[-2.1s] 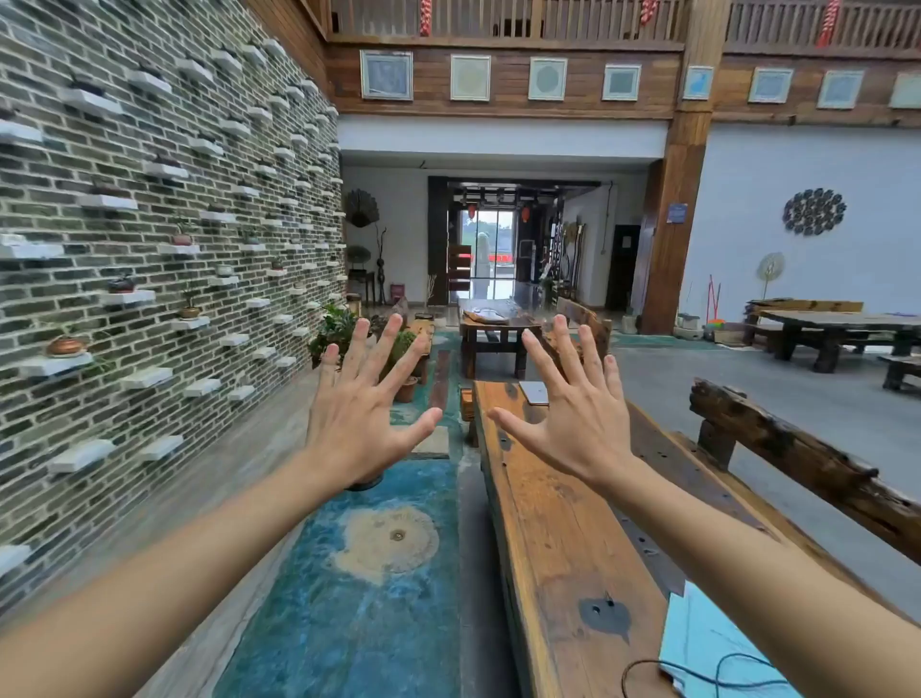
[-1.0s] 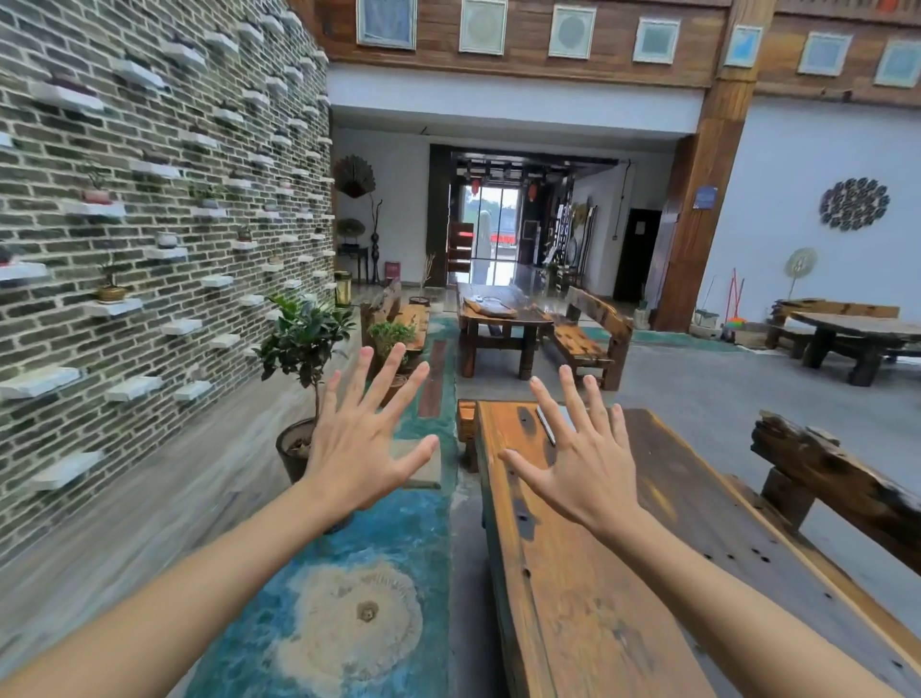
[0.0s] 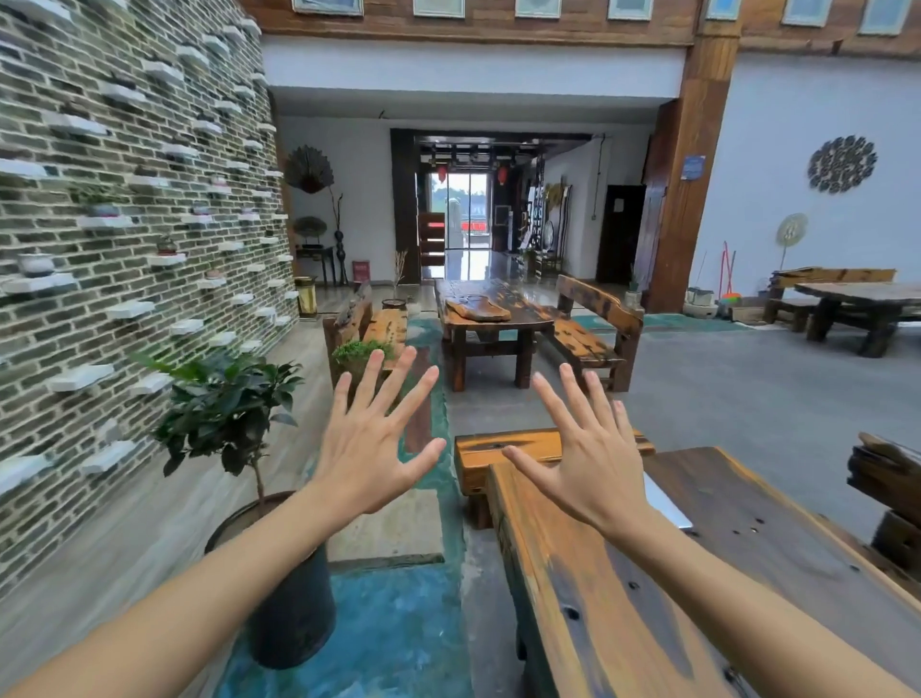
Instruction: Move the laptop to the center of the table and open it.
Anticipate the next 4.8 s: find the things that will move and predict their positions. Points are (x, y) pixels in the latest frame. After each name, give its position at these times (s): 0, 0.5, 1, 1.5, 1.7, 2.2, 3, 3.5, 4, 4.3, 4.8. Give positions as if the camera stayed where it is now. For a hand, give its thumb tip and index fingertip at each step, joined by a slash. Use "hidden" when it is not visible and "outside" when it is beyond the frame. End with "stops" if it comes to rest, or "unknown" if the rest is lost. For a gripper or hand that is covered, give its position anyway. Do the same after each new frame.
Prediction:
silver HP laptop: (655, 499) (655, 499) (655, 499) (655, 499) (655, 499) (623, 491) (618, 494) (613, 501) (643, 564) (693, 640) outside
left hand: (441, 439)/(431, 366) (509, 380)/(503, 338) (573, 401)/(574, 378) (597, 423)/(599, 414) (598, 441)/(602, 431) (605, 462)/(608, 453) (583, 460)/(597, 459) (573, 463)/(589, 459) (604, 506)/(621, 508) (644, 560)/(665, 560) outside
right hand: (510, 443)/(543, 370) (552, 394)/(575, 354) (606, 423)/(634, 408) (639, 463)/(674, 479) (642, 483)/(675, 514) (648, 490)/(665, 524) (648, 514)/(667, 523) (647, 526)/(670, 532) (673, 602)/(707, 614) outside outside

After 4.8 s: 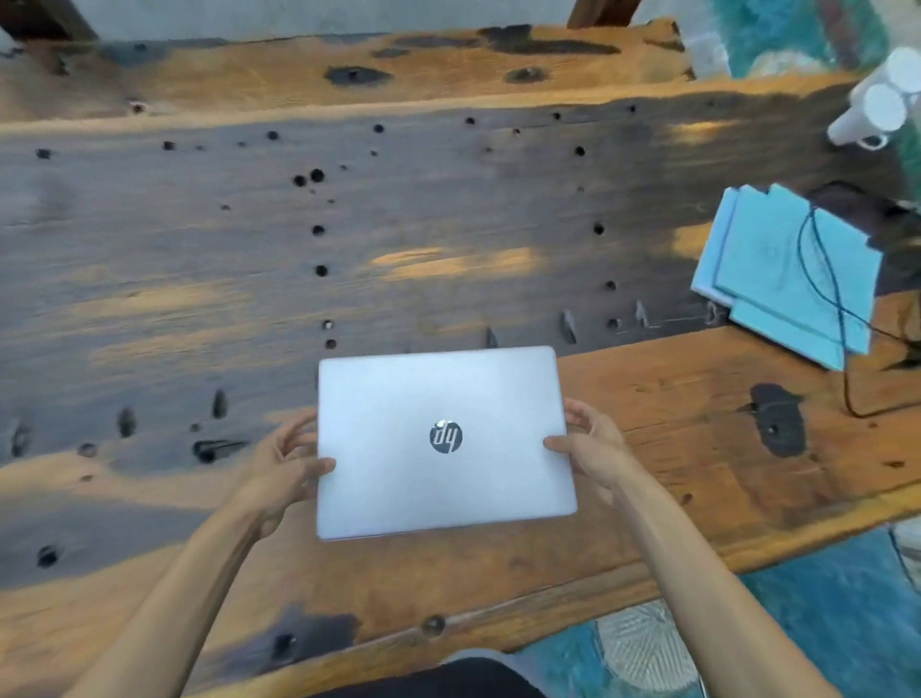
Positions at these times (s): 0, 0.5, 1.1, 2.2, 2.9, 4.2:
silver HP laptop: (445, 438) (554, 395) (570, 390) (578, 393) (580, 395) (590, 396)
left hand: (331, 465)/(325, 415) (460, 421)/(451, 379) (476, 421)/(475, 368) (480, 426)/(494, 401) (489, 438)/(484, 408) (527, 478)/(482, 447)
right hand: (550, 445)/(557, 407) (649, 401)/(646, 367) (658, 393)/(659, 359) (661, 392)/(663, 363) (660, 392)/(657, 367) (606, 477)/(564, 430)

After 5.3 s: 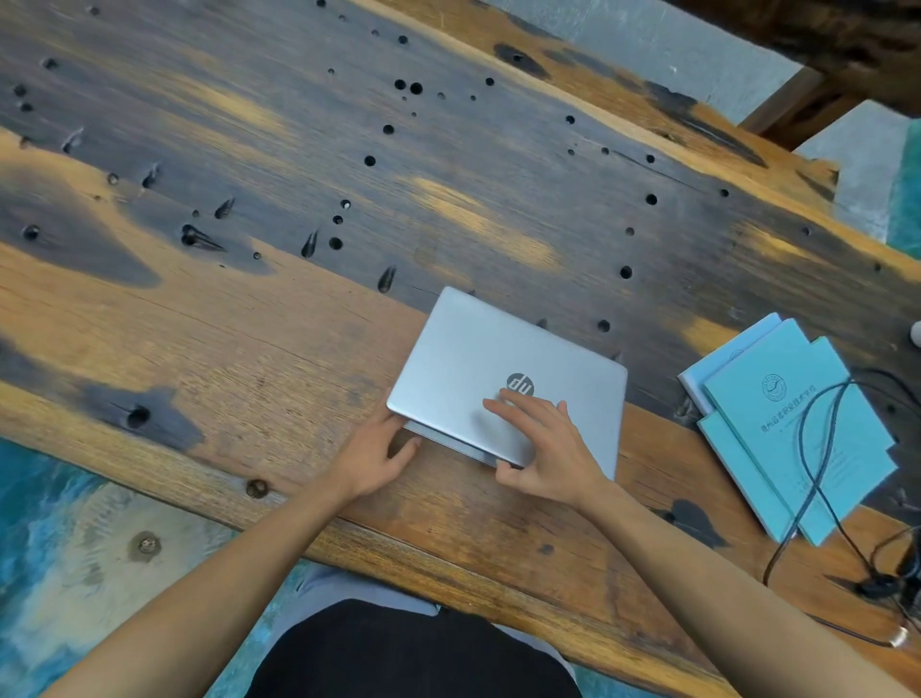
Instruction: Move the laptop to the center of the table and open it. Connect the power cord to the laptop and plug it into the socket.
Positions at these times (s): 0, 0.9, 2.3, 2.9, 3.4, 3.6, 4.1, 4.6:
silver HP laptop: (515, 389) (510, 393) (532, 338) (527, 331) stops
left hand: (419, 441)/(417, 410) (415, 452)/(449, 428) (413, 431)/(451, 424) (411, 455)/(455, 417) (505, 468)/(535, 410) (565, 531)/(603, 472) outside/(782, 653) (873, 608)/(890, 528)
right hand: (501, 465)/(487, 401) (565, 378)/(566, 341) (617, 207)/(642, 169) (626, 240)/(664, 198) (671, 485)/(731, 452) (703, 595)/(771, 567) outside outside

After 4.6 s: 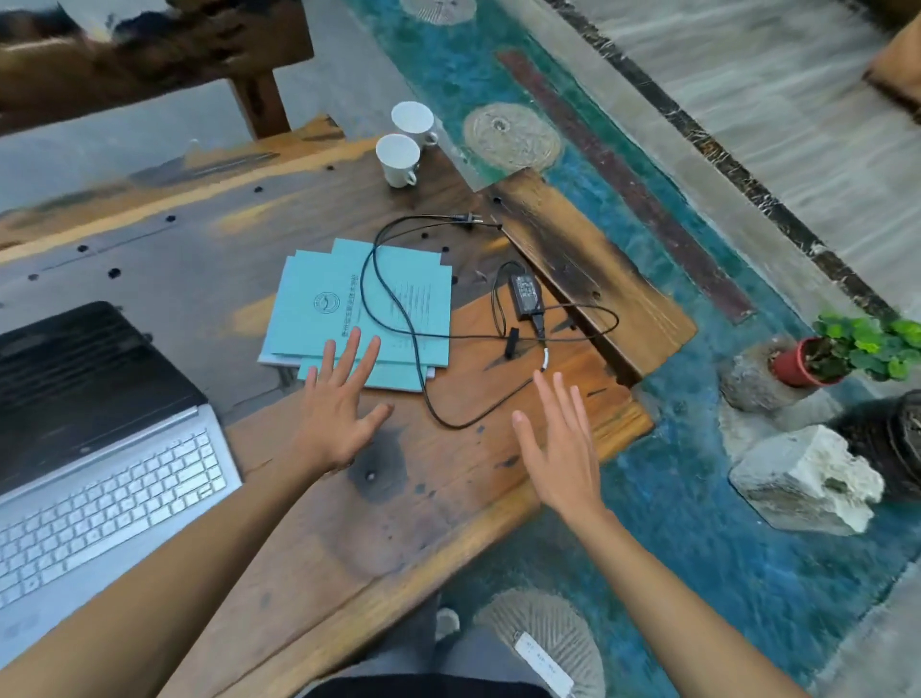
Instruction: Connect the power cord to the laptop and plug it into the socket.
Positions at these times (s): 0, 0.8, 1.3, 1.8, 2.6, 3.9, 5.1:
black power cord with adapter: (504, 324) (504, 324) (508, 345) (512, 354) (498, 318) (467, 349) (432, 406)
left hand: (391, 400)/(371, 338) (387, 251)/(383, 214) (455, 214)/(459, 201) (469, 221)/(474, 209) (414, 208)/(416, 187) (53, 424)/(97, 401) (184, 436)/(170, 435)
right hand: (520, 413)/(541, 372) (508, 245)/(513, 234) (495, 225)/(495, 214) (497, 232)/(496, 226) (457, 184)/(462, 170) (250, 440)/(251, 438) (230, 411)/(230, 408)

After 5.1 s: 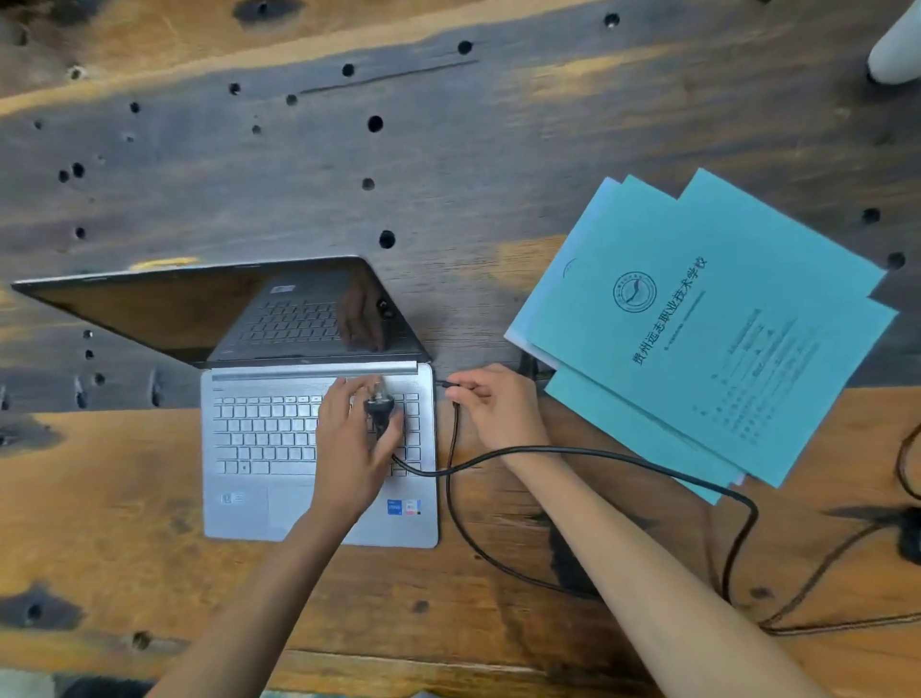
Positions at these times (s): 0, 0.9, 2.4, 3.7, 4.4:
silver HP laptop: (302, 389) (300, 390) (333, 380) stops
black power cord with adapter: (691, 482) (696, 479) (710, 512) outside outside
left hand: (397, 410)/(383, 388) (410, 430)/(383, 386) (410, 439)/(387, 391) (808, 639)/(820, 587) outside
right hand: (452, 389)/(451, 379) (461, 384)/(449, 375) (457, 407)/(458, 354) (834, 644)/(838, 603) outside

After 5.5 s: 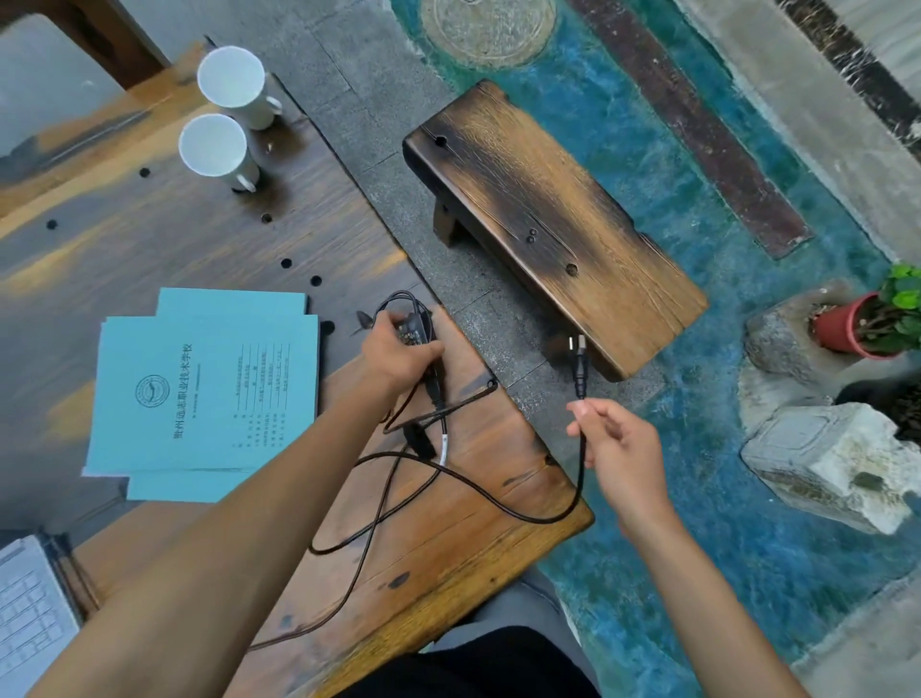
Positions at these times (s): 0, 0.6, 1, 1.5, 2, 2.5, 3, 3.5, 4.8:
black power cord with adapter: (426, 374) (343, 516) outside outside outside (469, 662) (475, 621) (473, 610) (471, 623)
left hand: (439, 345)/(406, 320) (328, 479)/(318, 434) outside/(438, 662) outside outside (469, 674)/(477, 640) (467, 620)/(480, 604) (463, 610)/(478, 597) (462, 630)/(490, 618)
right hand: (581, 405)/(569, 412) (610, 593)/(579, 588) outside outside outside outside (483, 675)/(479, 669) (480, 656)/(480, 646) (498, 656)/(503, 651)

